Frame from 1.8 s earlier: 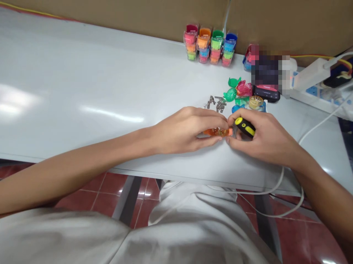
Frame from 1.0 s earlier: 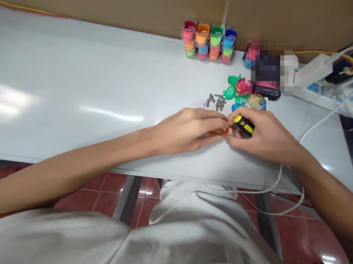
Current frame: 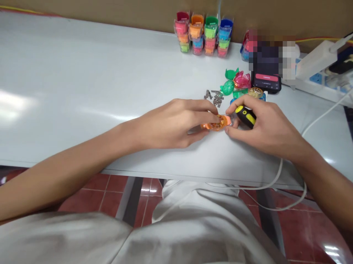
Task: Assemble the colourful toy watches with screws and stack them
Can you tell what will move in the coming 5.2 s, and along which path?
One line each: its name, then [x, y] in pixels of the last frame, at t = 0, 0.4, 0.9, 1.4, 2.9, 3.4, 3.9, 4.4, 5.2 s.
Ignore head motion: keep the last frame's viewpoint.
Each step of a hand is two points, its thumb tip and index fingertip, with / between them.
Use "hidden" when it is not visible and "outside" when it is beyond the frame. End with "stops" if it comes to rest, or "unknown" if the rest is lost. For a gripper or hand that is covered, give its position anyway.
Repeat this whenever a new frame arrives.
orange toy watch: [218, 123] [219, 132] [215, 131] [219, 120] [256, 30] stops
black and yellow screwdriver: [246, 117] [245, 118] [238, 123] [248, 118] [230, 125] [224, 127] [294, 86] [273, 82] [273, 86]
blue toy watch body: [225, 29] [225, 29] [225, 29] [225, 29] hidden [226, 26] [215, 105] [205, 131] [205, 131]
left hand: [207, 130]/[221, 127] [208, 145]/[221, 135] [207, 145]/[215, 131] [213, 138]/[224, 115] [251, 46]/[263, 28] [223, 47]/[241, 16] [213, 114]/[230, 106] [211, 137]/[214, 131] [206, 110]/[212, 110]
right hand: [232, 128]/[229, 117] [234, 128]/[227, 118] [224, 143]/[219, 113] [227, 135]/[229, 92] [225, 128]/[220, 114] [224, 132]/[216, 121] [270, 97]/[301, 73] [257, 98]/[291, 65] [256, 103]/[291, 66]

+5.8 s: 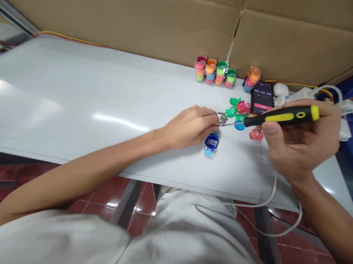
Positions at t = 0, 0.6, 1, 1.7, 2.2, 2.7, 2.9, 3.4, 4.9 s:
black and yellow screwdriver: [274, 117] [261, 119] [271, 121] [267, 118] [265, 119] [266, 118] [268, 117] [268, 116] [265, 120]
blue toy watch body: [211, 144] [213, 148] [221, 142] [219, 138] [217, 138] [216, 136] [216, 135] stops
left hand: [216, 127]/[216, 128] [217, 143]/[210, 143] [215, 139]/[217, 139] [214, 137]/[216, 138] [213, 138]/[215, 139] [213, 138]/[219, 138] [213, 139]/[217, 139] stops
right hand: [260, 128]/[287, 103] [250, 131]/[271, 104] [263, 127]/[274, 105] [257, 127]/[273, 104] [253, 127]/[268, 106] [254, 128]/[270, 105] [257, 125]/[272, 104] [256, 128]/[276, 102] [253, 131]/[272, 105]

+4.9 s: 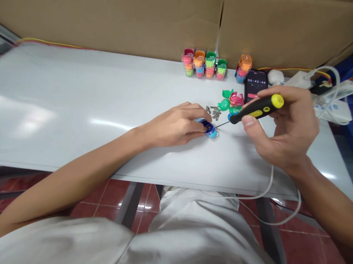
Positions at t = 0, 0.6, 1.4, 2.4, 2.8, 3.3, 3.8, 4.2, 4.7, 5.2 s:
black and yellow screwdriver: [254, 111] [253, 111] [256, 109] [248, 116] [259, 108] [307, 93] [267, 98] [253, 102] [260, 102] [263, 107]
left hand: [205, 134]/[208, 133] [205, 134]/[206, 137] [206, 135]/[206, 136] [204, 135]/[206, 137] [203, 135]/[203, 138] [205, 137]/[204, 136] [202, 122]/[206, 122] [201, 120]/[204, 121] [201, 120]/[203, 121] [204, 120]/[207, 115]
right hand: [244, 123]/[260, 94] [244, 123]/[259, 95] [246, 120]/[262, 92] [236, 124]/[252, 104] [248, 111]/[262, 94] [292, 94]/[313, 70] [255, 107]/[274, 85] [244, 114]/[259, 90] [248, 111]/[265, 86] [252, 115]/[270, 91]

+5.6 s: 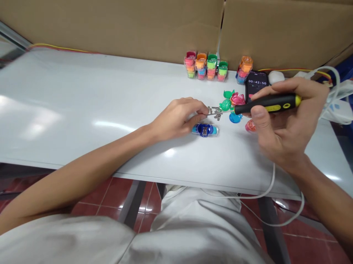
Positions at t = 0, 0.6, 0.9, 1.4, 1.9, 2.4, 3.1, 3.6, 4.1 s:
black and yellow screwdriver: [265, 106] [272, 113] [274, 113] [276, 109] [270, 117] [263, 121] [262, 121] [262, 121] [256, 122]
blue toy watch body: [205, 130] [205, 130] [206, 130] [206, 132] [210, 136] stops
small flat metal strip: [205, 131] [205, 131] [206, 132] [207, 133] [210, 137] [210, 137] stops
left hand: [203, 116]/[207, 116] [208, 123]/[211, 123] [211, 131]/[215, 130] [202, 136]/[211, 130] [205, 140]/[213, 137] [207, 141]/[215, 137] stops
right hand: [255, 114]/[271, 89] [242, 128]/[284, 83] [244, 129]/[311, 66] [253, 122]/[292, 74] [243, 128]/[251, 107] [239, 133]/[247, 111] [240, 134]/[248, 110] [240, 132]/[249, 108] [233, 139]/[254, 96]

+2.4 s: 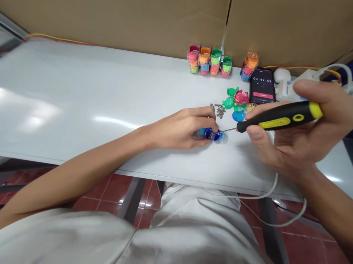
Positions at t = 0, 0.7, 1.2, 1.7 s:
black and yellow screwdriver: [272, 120] [272, 120] [271, 119] [264, 121]
right hand: [244, 132]/[257, 109] [245, 133]/[257, 107] [245, 131]/[260, 105] [237, 139]/[266, 92]

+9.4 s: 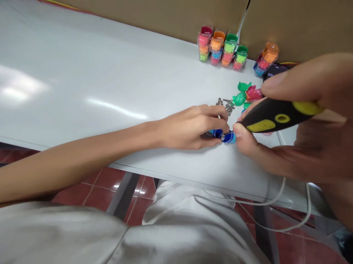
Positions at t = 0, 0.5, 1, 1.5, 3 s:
black and yellow screwdriver: hidden [282, 100] [346, 63] [257, 107] [262, 117]
blue watch face cover: [248, 114] [248, 114] [248, 114] [242, 114] [226, 134]
left hand: [220, 139]/[227, 138] [222, 142]/[229, 138] [221, 143]/[226, 140] [224, 145]/[227, 133] [219, 143]/[227, 134]

